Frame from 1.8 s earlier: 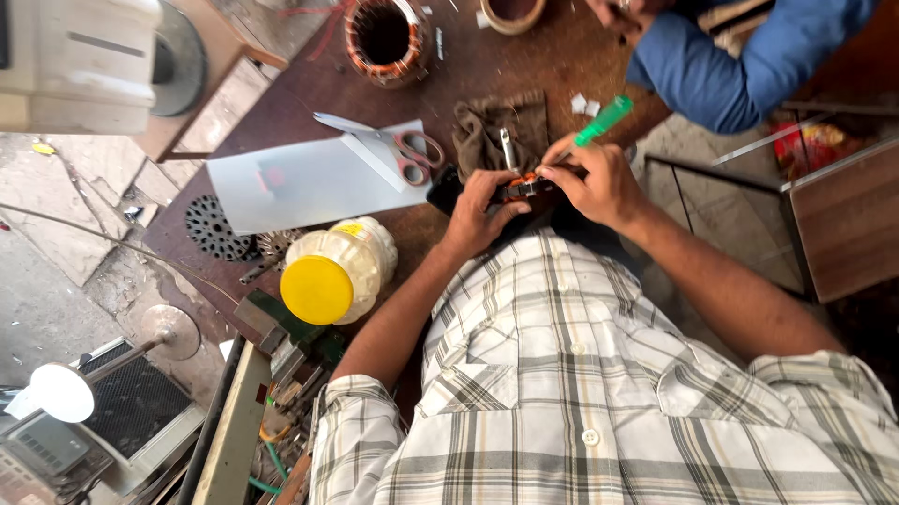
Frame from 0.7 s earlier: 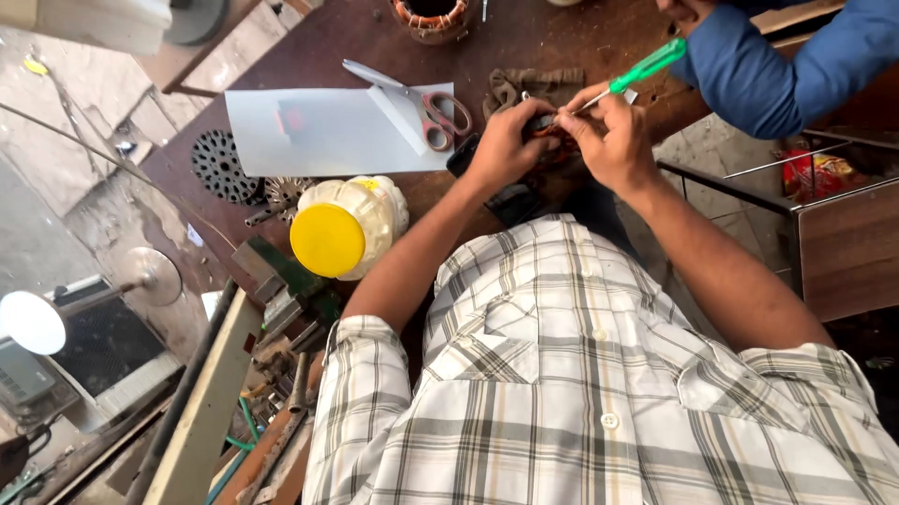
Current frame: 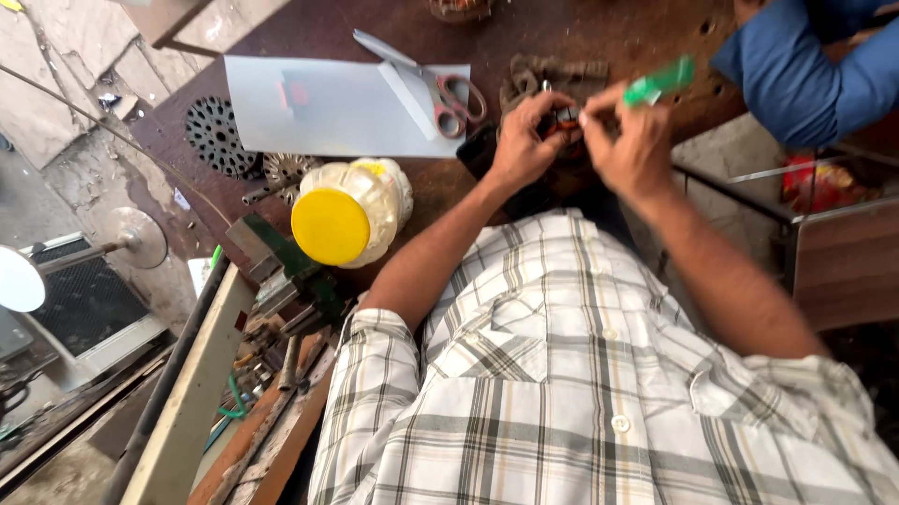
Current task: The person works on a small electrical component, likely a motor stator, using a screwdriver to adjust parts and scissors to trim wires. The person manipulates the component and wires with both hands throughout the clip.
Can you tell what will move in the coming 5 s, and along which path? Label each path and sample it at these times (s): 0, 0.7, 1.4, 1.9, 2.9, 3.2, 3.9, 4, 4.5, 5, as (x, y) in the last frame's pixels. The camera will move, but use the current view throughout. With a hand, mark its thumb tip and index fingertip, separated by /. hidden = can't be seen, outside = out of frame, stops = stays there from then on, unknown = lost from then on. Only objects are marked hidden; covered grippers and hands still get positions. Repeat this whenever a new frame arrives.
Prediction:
small copper-wound stator with shaft: (562, 125) (564, 127) (572, 128) (576, 137) (597, 133) (597, 133) (574, 134) (573, 130) stops
green-handled screwdriver: (636, 93) (648, 130) (649, 47) stops
small white insulation paper piece: (650, 81) (650, 81) (642, 81) (618, 118) (602, 164) (602, 154) (603, 131) (600, 129) (589, 127) (585, 122)
left hand: (570, 135)/(568, 104) (574, 138)/(581, 104) (573, 130)/(579, 98) (607, 135)/(603, 121) (599, 176)/(597, 162) (581, 173)/(574, 170) (584, 150)/(574, 103) (581, 146)/(571, 105) (570, 131)/(571, 113) (573, 131)/(569, 112)
right hand: (583, 115)/(592, 108) (595, 122)/(605, 119) (647, 79)/(652, 67) (633, 119)/(634, 118) (610, 162)/(608, 150) (599, 176)/(593, 156) (608, 132)/(614, 126) (603, 135)/(611, 129) (595, 132)/(597, 125) (592, 134)/(591, 123)

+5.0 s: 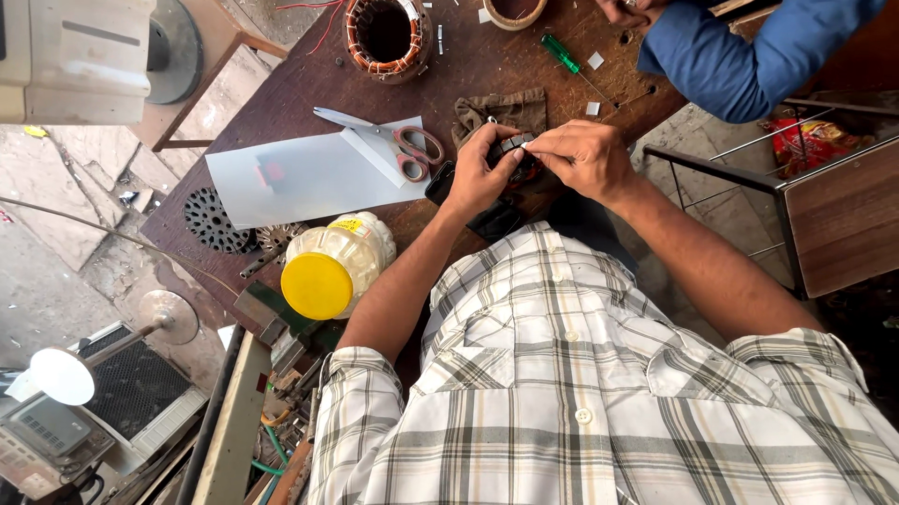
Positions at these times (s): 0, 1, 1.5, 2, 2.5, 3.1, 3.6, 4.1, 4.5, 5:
small copper-wound stator with shaft: (514, 151) (513, 155) (493, 153) (500, 151) (493, 144) (464, 187) (464, 195) (470, 186) (500, 183) (502, 186)
small white insulation paper piece: (525, 146) (524, 150) (497, 156) (500, 164) (491, 175) (479, 189) (484, 187) (489, 186) hidden hidden
left hand: (521, 155)/(513, 140) (520, 149)/(517, 131) (504, 150)/(500, 130) (512, 142)/(508, 121) (509, 138)/(511, 106) (469, 186)/(470, 162) (471, 185)/(467, 164) (474, 186)/(470, 164) (501, 198)/(493, 172) (509, 195)/(497, 170)
right hand: (536, 155)/(531, 145) (528, 150)/(524, 132) (512, 147)/(505, 140) (516, 147)/(513, 136) (509, 143)/(510, 136) (481, 184)/(476, 170) (482, 177)/(475, 175) (486, 186)/(488, 153) (511, 193)/(515, 162) (515, 187)/(518, 160)

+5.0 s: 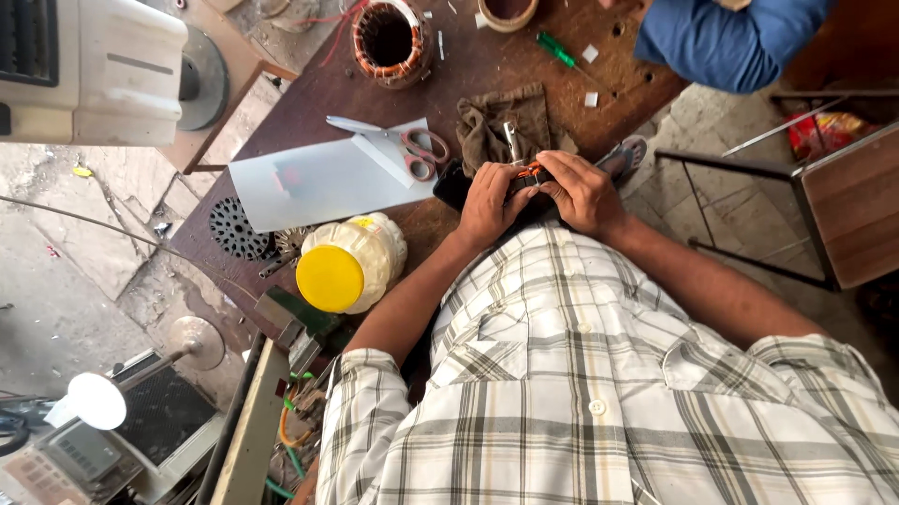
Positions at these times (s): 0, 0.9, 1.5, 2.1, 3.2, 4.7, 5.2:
small copper-wound stator with shaft: (528, 178) (523, 157) (541, 194) (500, 156) stops
green-handled screwdriver: (569, 62) (569, 62) (569, 62) (549, 62) (580, 120) (595, 80) (595, 80)
small white insulation paper piece: hidden (547, 104) (547, 104) (547, 104) (547, 104) (518, 158) (511, 160)
left hand: (535, 191)/(522, 167) (529, 180)/(516, 143) (540, 204)/(559, 164) (503, 159)/(494, 133) (514, 169)/(508, 135) (515, 168)/(512, 138) (516, 173)/(513, 142)
right hand: (541, 181)/(543, 155) (555, 146)/(559, 138) (565, 170)/(567, 160) (557, 96)/(561, 95) (533, 137)/(544, 130) (531, 158)/(530, 150) (525, 162)/(521, 157)

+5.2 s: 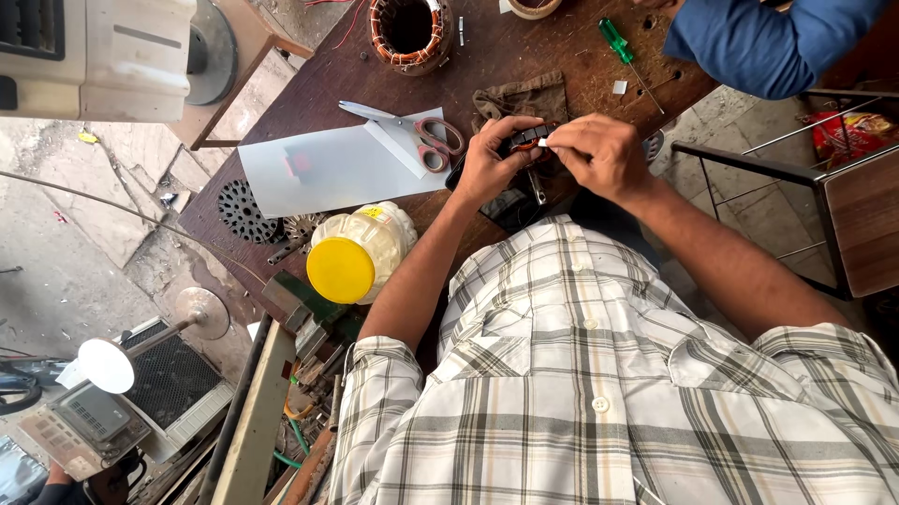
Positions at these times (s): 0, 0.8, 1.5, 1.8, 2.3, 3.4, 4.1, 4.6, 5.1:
small copper-wound stator with shaft: (527, 143) (531, 146) (537, 145) (541, 145) (543, 141) (539, 166) (542, 156) (543, 160) (545, 175)
left hand: (541, 155)/(540, 122) (544, 147)/(541, 126) (545, 157)/(544, 128) (544, 154)/(543, 129) (549, 162)/(546, 129) (550, 182)/(539, 157) (544, 165)/(538, 138) (543, 166)/(540, 144) (549, 187)/(539, 167)
right hand: (553, 144)/(550, 138) (551, 145)/(549, 141) (555, 156)/(557, 135) (554, 155)/(553, 143) (559, 153)/(556, 146) (555, 173)/(554, 143) (558, 158)/(561, 149) (559, 160)/(568, 130) (559, 182)/(556, 160)

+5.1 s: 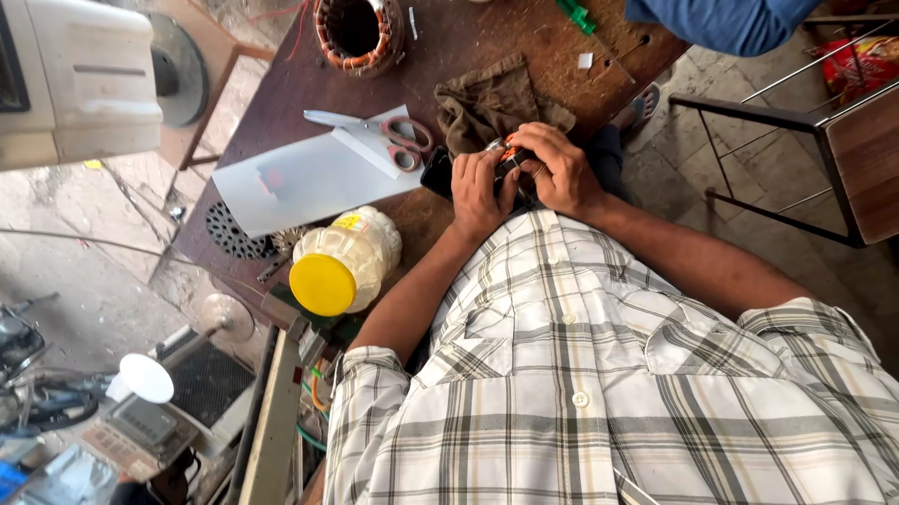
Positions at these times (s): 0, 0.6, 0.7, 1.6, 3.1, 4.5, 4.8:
small copper-wound stator with shaft: (511, 159) (509, 140) (502, 135) (514, 109) (502, 109) stops
green-handled screwdriver: (587, 28) (587, 28) (587, 28) (579, 21) (522, 46) (552, 144) (546, 137)
left hand: (517, 170)/(503, 151) (516, 149)/(506, 122) (510, 149)/(490, 119) (506, 111)/(488, 88) (514, 115)/(502, 89) (505, 112)/(490, 89) (504, 112)/(489, 89)
right hand: (527, 164)/(519, 142) (523, 141)/(524, 110) (517, 145)/(522, 119) (601, 35)/(607, 31) (501, 83)/(512, 74) (522, 128)/(536, 122) (513, 118)/(526, 114)

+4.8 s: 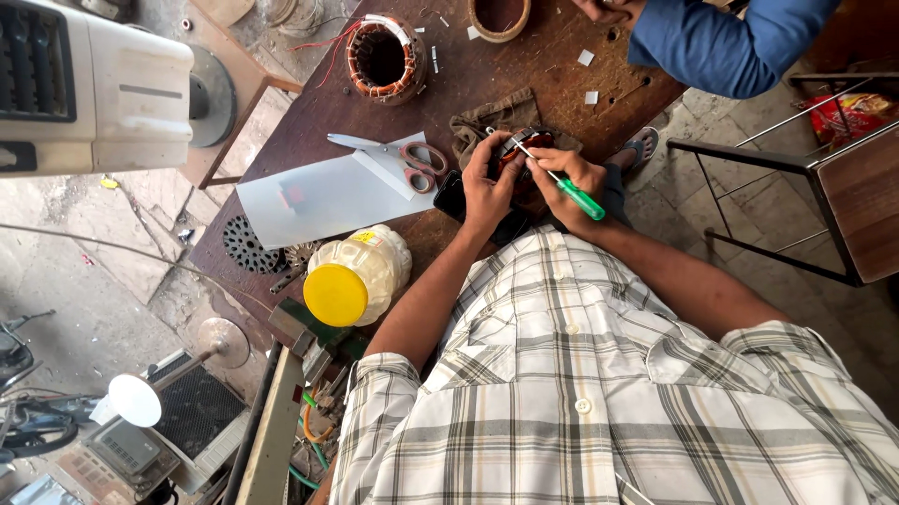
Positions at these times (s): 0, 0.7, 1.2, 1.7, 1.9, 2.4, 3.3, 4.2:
green-handled screwdriver: (563, 184) (618, 107) (552, 89) (540, 87) (540, 89) (575, 138) (525, 102) (534, 87)
small white insulation paper piece: (586, 58) (586, 58) (586, 58) (586, 58) (586, 58) (586, 58) (586, 58) (538, 112)
right hand: (532, 164)/(545, 161) (576, 126)/(596, 108) (528, 111)/(538, 90) (524, 113)/(532, 95) (523, 116)/(531, 98) (540, 141)/(555, 136) (521, 126)/(535, 118) (546, 109)/(547, 102)

